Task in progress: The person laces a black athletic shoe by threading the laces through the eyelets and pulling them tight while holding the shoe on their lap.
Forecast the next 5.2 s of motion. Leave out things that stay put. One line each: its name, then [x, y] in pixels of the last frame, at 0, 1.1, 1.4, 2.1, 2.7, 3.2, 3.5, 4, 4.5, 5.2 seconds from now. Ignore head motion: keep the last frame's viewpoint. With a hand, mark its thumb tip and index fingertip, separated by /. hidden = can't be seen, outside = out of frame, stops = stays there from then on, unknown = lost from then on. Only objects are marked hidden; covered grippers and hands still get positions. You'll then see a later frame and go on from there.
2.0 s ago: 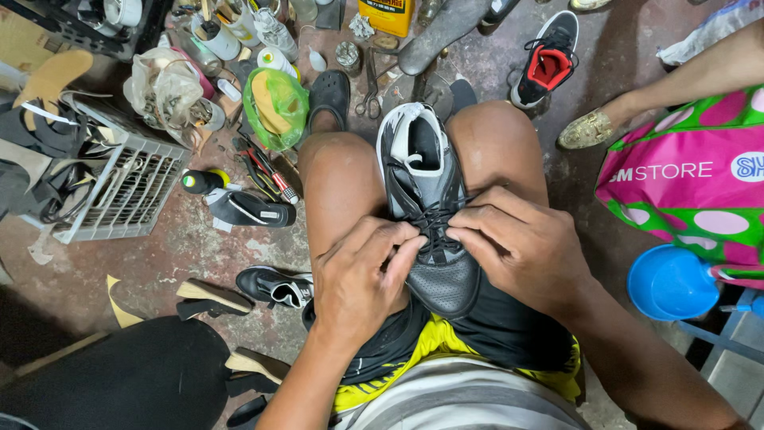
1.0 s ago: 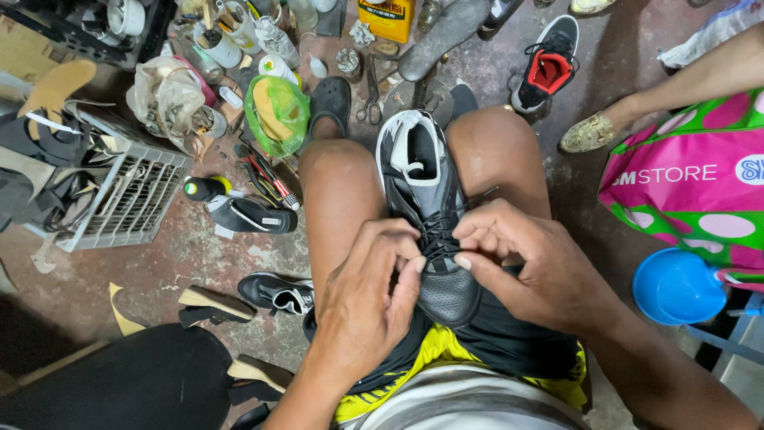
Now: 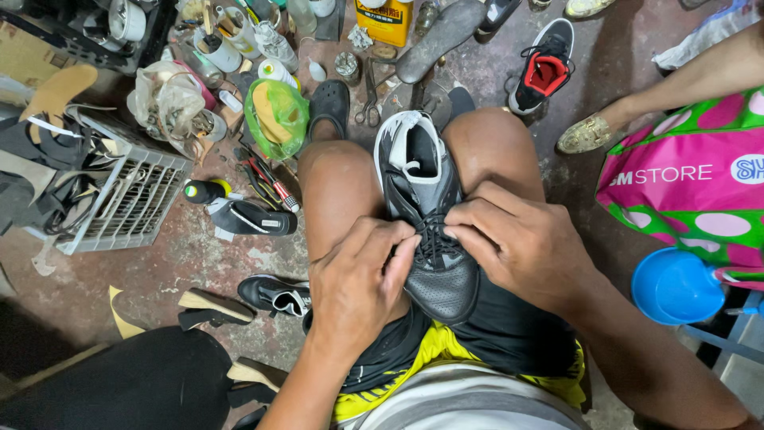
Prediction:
left hand: [414, 241]/[406, 232] [391, 267]/[402, 245] [392, 229]/[404, 203] [405, 236]/[388, 224] [424, 230]/[414, 216] [419, 241]/[409, 232] [418, 234]/[416, 215] [405, 239]/[412, 212] [401, 244]/[411, 226] [401, 230]/[398, 233]
right hand: [451, 232]/[456, 219] [471, 251]/[469, 236] [470, 214]/[466, 186] [479, 217]/[477, 206] [456, 226]/[457, 215] [454, 240]/[464, 227] [460, 240]/[462, 227] [463, 237]/[471, 227] [484, 239]/[492, 239] [474, 217]/[480, 213]

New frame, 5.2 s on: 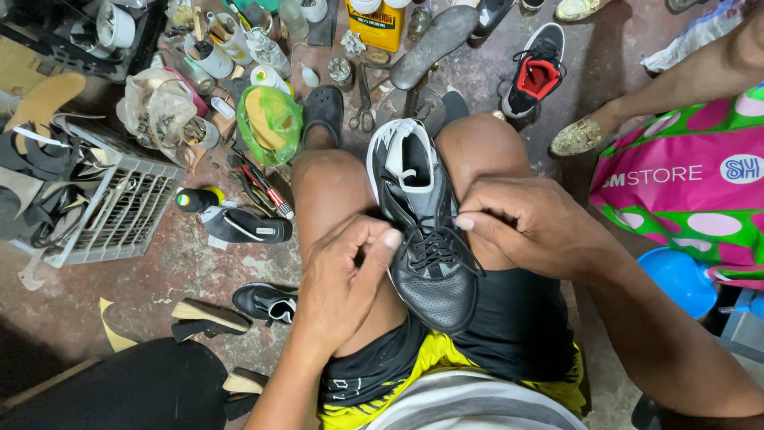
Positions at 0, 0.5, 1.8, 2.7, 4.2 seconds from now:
left hand: [393, 238]/[390, 240] [249, 300]/[256, 306] [395, 219]/[382, 231] [398, 226]/[403, 233] [404, 244]/[399, 199]
right hand: [465, 223]/[471, 218] [580, 199]/[591, 216] [552, 210]/[550, 200] [439, 240]/[424, 225] [440, 231]/[439, 223]

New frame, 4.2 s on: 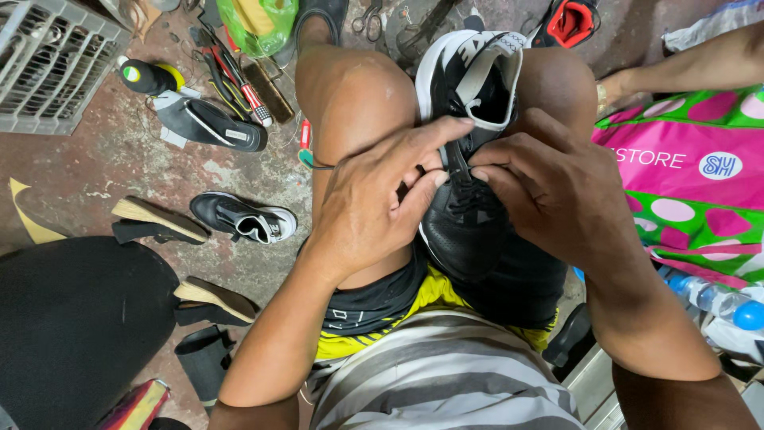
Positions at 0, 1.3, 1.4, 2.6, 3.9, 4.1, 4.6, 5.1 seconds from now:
black athletic shoe with white sole: [466, 158] [465, 159] [467, 157] [474, 151] [479, 160] [483, 159] [470, 161] [480, 159]
black shoelace: [463, 191] [465, 191] [467, 188] [474, 186] [490, 192] [499, 192] [480, 194] [485, 195]
left hand: [440, 178]/[453, 120] [439, 155]/[444, 132] [437, 161]/[440, 122] [362, 175]/[358, 169] [382, 249]/[386, 231] [370, 244]/[329, 154] [487, 172]/[489, 153] [469, 180]/[467, 172]
right hand: [481, 169]/[484, 160] [478, 173]/[484, 161] [480, 172]/[485, 159] [529, 157]/[501, 140] [495, 158]/[513, 155] [499, 157]/[507, 155] [499, 159]/[504, 160] [510, 155]/[499, 143]

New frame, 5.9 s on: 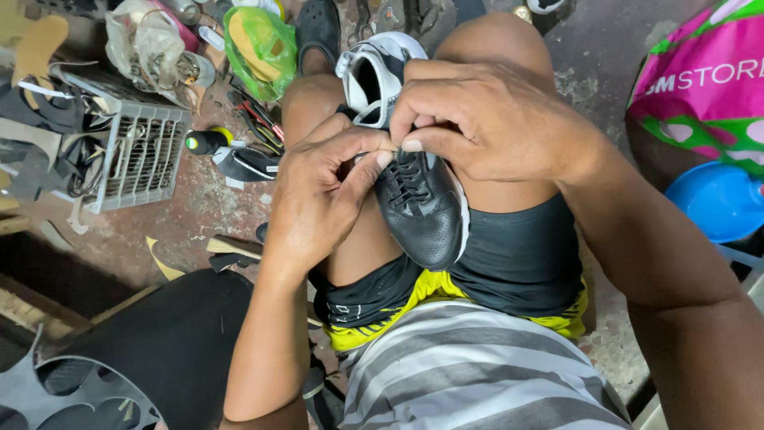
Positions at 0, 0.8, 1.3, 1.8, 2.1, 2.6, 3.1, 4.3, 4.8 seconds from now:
black athletic shoe with white sole: [407, 153] [410, 147] [412, 155] [403, 151] [405, 151] [401, 149] [399, 155] [398, 149] [391, 143]
black shoelace: [406, 179] [418, 175] [419, 179] [412, 174] [415, 175] [410, 173] [407, 178] [411, 171] [392, 160]
left hand: [388, 158]/[389, 141] [404, 150]/[402, 137] [390, 170]/[398, 147] [356, 188]/[349, 181] [380, 193]/[351, 170] [350, 189]/[338, 181] [390, 141]/[367, 101] [398, 159]/[380, 129] [375, 143]/[362, 148]
right hand: [415, 145]/[409, 133] [428, 131]/[420, 122] [466, 159]/[475, 153] [595, 81]/[581, 108] [594, 79]/[573, 103] [575, 98]/[555, 110] [408, 150]/[406, 108] [475, 108]/[473, 61] [457, 204]/[473, 141]

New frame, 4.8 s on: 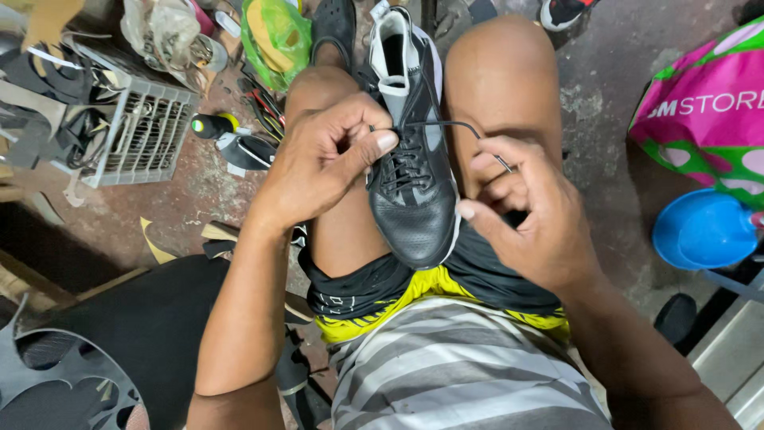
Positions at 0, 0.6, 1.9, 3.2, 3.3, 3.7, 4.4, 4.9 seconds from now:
black athletic shoe with white sole: [408, 141] [404, 97] [422, 65] [434, 55] [436, 56] [433, 58] [431, 78] [430, 78]
black shoelace: [407, 159] [392, 137] [458, 93] [428, 85] [429, 87] [438, 85] [475, 108] [478, 107]
left hand: [392, 139]/[379, 144] [348, 96]/[350, 96] [312, 105]/[338, 105] [350, 87]/[353, 88] [348, 84]/[351, 85] [346, 79]/[348, 83] [341, 85]/[346, 85] [338, 84]/[338, 115]
right hand: [466, 207]/[488, 147] [475, 155]/[424, 96] [498, 72]/[430, 62] [490, 76]/[439, 69] [489, 76]/[438, 69] [495, 68]/[423, 74] [485, 75]/[416, 78] [498, 103]/[420, 88]

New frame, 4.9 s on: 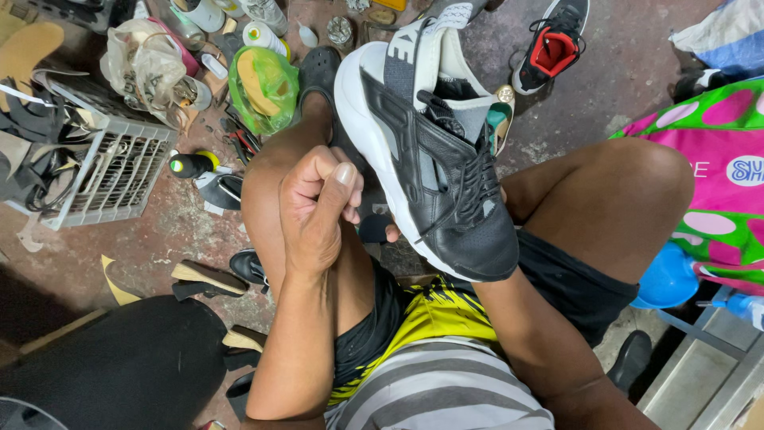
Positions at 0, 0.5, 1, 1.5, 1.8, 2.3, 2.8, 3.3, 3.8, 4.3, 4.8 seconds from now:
black athletic shoe with white sole: [427, 153] [416, 158] [410, 153] [417, 144] [427, 132] [427, 131] [448, 179] [393, 204] [354, 263] [387, 270] [433, 270]
black shoelace: [473, 183] [451, 189] [432, 183] [415, 171] [418, 157] [420, 154] [507, 197] [412, 215] [340, 280] [386, 292] [464, 319]
left hand: [345, 169]/[343, 196] [342, 166]/[340, 195] [340, 164]/[339, 193] [349, 156]/[347, 183] [350, 150]/[349, 177] [335, 131]/[340, 158] [328, 129]/[369, 113] [286, 171]/[372, 132] [296, 210]/[365, 168] [326, 201]/[395, 185] [372, 216]/[396, 192]
right hand: [492, 180]/[418, 161] [484, 162]/[407, 159] [467, 159]/[426, 163] [469, 158]/[416, 157] [476, 155]/[428, 139] [480, 151]/[429, 136] [453, 211]/[397, 193] [449, 200]/[398, 204] [407, 297]/[387, 243] [448, 320]/[443, 275] [501, 284]/[498, 271]

